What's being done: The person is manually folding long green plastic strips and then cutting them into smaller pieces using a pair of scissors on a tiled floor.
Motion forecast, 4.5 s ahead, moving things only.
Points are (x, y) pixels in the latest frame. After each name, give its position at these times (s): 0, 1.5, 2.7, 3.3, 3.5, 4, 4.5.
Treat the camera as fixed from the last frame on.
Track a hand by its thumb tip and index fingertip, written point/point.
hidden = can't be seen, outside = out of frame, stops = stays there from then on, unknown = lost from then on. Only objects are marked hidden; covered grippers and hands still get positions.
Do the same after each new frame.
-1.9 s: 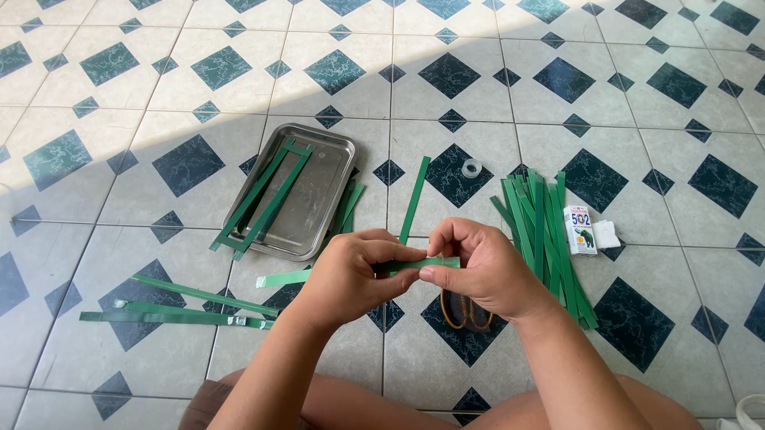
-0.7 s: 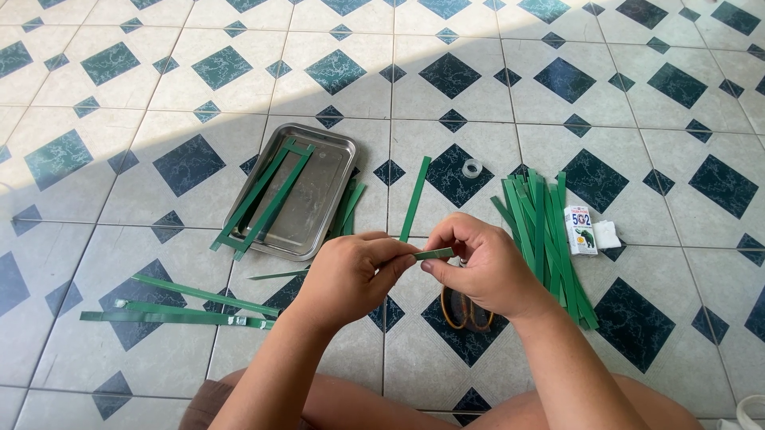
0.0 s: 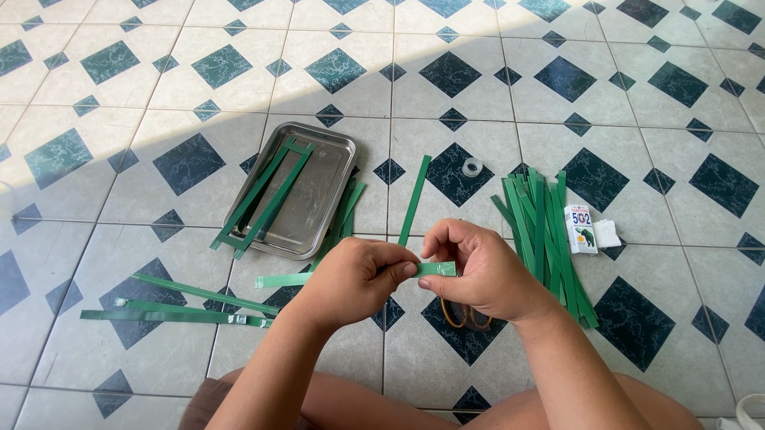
right hand: (421, 285)/(422, 259) (425, 285)/(429, 262) (422, 287)/(439, 266) (421, 289)/(440, 269) stops

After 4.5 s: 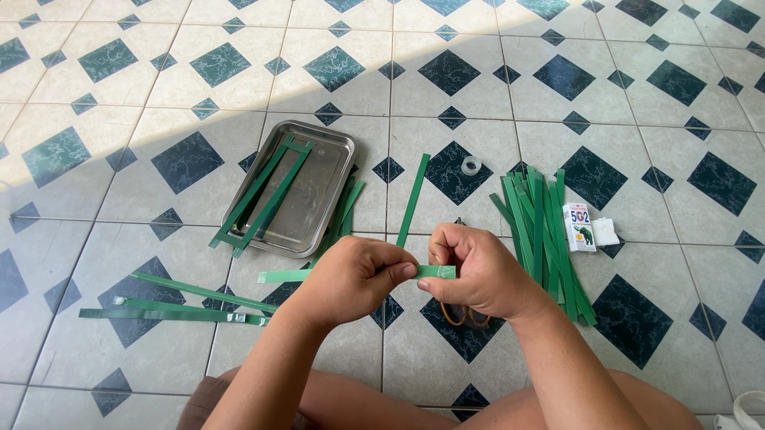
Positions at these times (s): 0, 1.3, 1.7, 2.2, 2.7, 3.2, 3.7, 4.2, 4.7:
left hand: (413, 259)/(420, 271) (408, 257)/(406, 273) (411, 259)/(409, 273) (411, 259)/(412, 276) (412, 256)/(412, 276) (412, 256)/(411, 277) (412, 256)/(412, 277) (414, 265)/(414, 268) (404, 250)/(408, 262)
right hand: (420, 283)/(444, 264) (417, 285)/(430, 261) (418, 287)/(436, 266) (418, 288)/(435, 265) (417, 285)/(439, 267) (416, 284)/(441, 267) (416, 284)/(442, 267) (416, 281)/(445, 264) (414, 283)/(424, 257)

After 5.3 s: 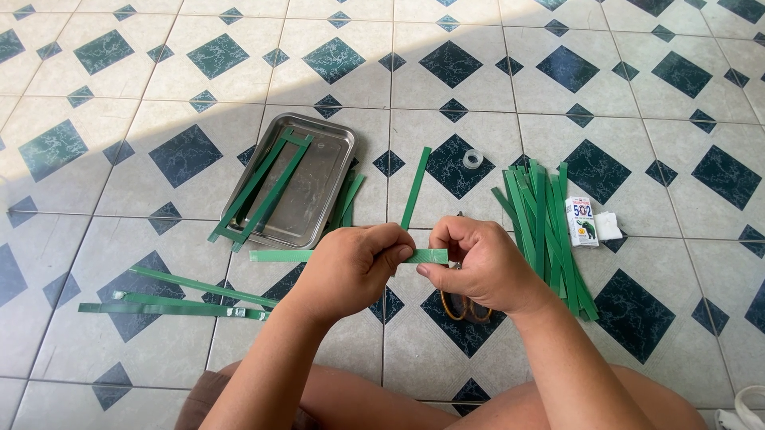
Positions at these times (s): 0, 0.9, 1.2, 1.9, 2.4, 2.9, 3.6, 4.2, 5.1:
green plastic strip with taped ends: (418, 256) (413, 247) (418, 236) (430, 239) (416, 232) (399, 240) (422, 235) (424, 238) (416, 231)
left hand: (404, 242)/(410, 255) (400, 239)/(403, 248) (408, 245)/(413, 243) (424, 251)/(426, 254) (402, 240)/(413, 245) (405, 243)/(414, 238) (415, 246)/(425, 248) (413, 251)/(423, 263) (412, 232)/(419, 227)
right hand: (423, 274)/(436, 263) (425, 259)/(425, 239) (432, 233)/(430, 220) (447, 228)/(447, 230) (438, 233)/(425, 224) (431, 229)/(434, 207) (439, 229)/(435, 223) (438, 231)/(438, 230) (431, 229)/(429, 221)

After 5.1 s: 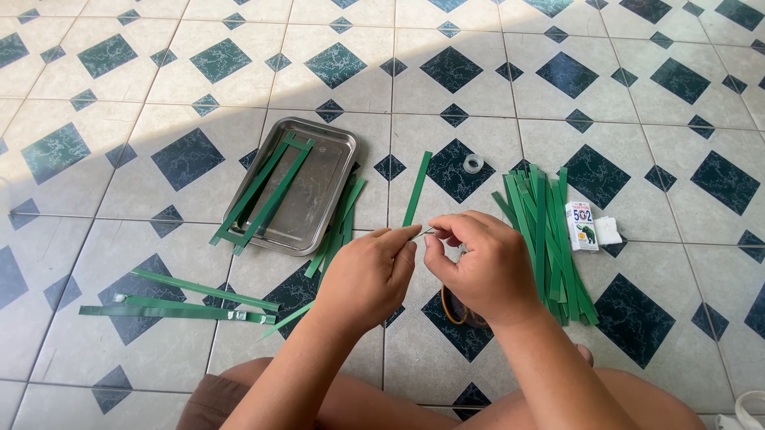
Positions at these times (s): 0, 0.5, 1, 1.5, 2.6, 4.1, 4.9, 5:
left hand: (412, 238)/(419, 233) (406, 248)/(419, 229) (419, 251)/(427, 253) (414, 253)/(429, 256) (409, 257)/(427, 257) (406, 253)/(424, 258) (406, 245)/(418, 246) (410, 247)/(422, 250)

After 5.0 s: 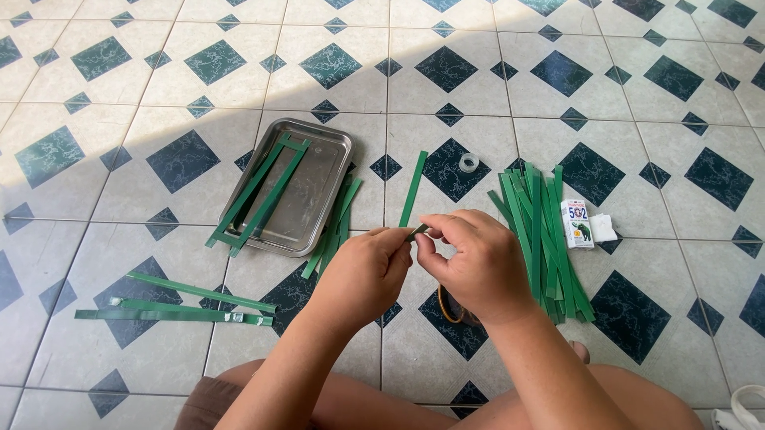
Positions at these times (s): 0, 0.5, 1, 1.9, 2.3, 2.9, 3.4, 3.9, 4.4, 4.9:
green plastic strip with taped ends: (415, 234) (417, 241) (420, 240) (420, 242) (413, 239) (416, 243) (411, 237) (416, 241) (401, 244) (417, 236)
left hand: (406, 246)/(418, 248) (415, 253)/(419, 258) (414, 254)/(421, 262) (410, 262)/(414, 269) (402, 252)/(408, 266) (404, 251)/(417, 269) (398, 247)/(414, 263) (405, 249)/(418, 270) (400, 252)/(407, 230) (405, 248)/(416, 235)
right hand: (425, 231)/(422, 218) (431, 231)/(429, 228) (434, 230)/(431, 235) (433, 230)/(430, 234) (426, 233)/(422, 234) (429, 234)/(426, 233) (429, 234)/(422, 229) (433, 231)/(426, 231) (435, 227)/(429, 235) (431, 227)/(430, 217)

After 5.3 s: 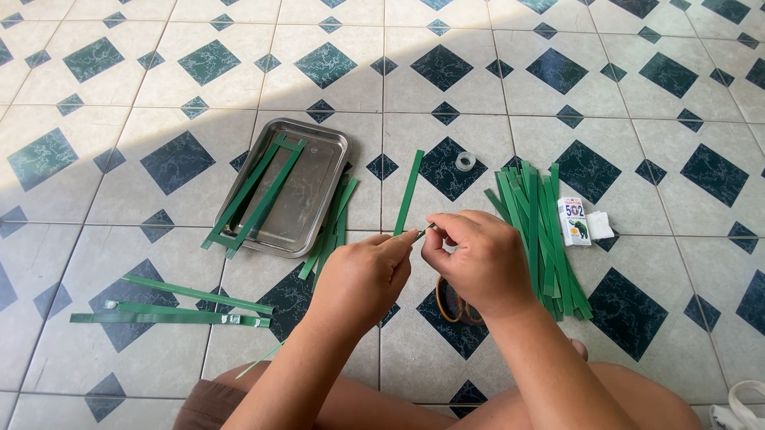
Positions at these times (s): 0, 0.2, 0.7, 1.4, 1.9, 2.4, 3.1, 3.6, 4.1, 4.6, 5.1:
green plastic strip with taped ends: (421, 233) (422, 235) (414, 236) (417, 240) (411, 236) (409, 239) (383, 210) (365, 272) (381, 205) (396, 213) (399, 221)
clear plastic protractor: hidden hidden hidden hidden hidden hidden hidden (481, 307) (453, 235) (409, 240) (412, 240)
left hand: (405, 254)/(416, 236) (410, 255)/(418, 239) (404, 249)/(414, 234) (405, 252)/(417, 243) (404, 246)/(414, 233) (404, 249)/(414, 233) (376, 227)/(387, 202) (366, 221)/(375, 205) (372, 213)/(388, 197) (380, 224)/(402, 207) (379, 243)/(406, 208)
right hand: (436, 224)/(430, 221) (444, 224)/(434, 224) (436, 224)/(427, 224) (454, 218)/(440, 226) (429, 222)/(429, 225) (434, 228)/(434, 242) (457, 267)/(469, 274) (453, 301)/(486, 269) (452, 235)/(442, 241) (416, 237)/(400, 259) (416, 232)/(402, 256)

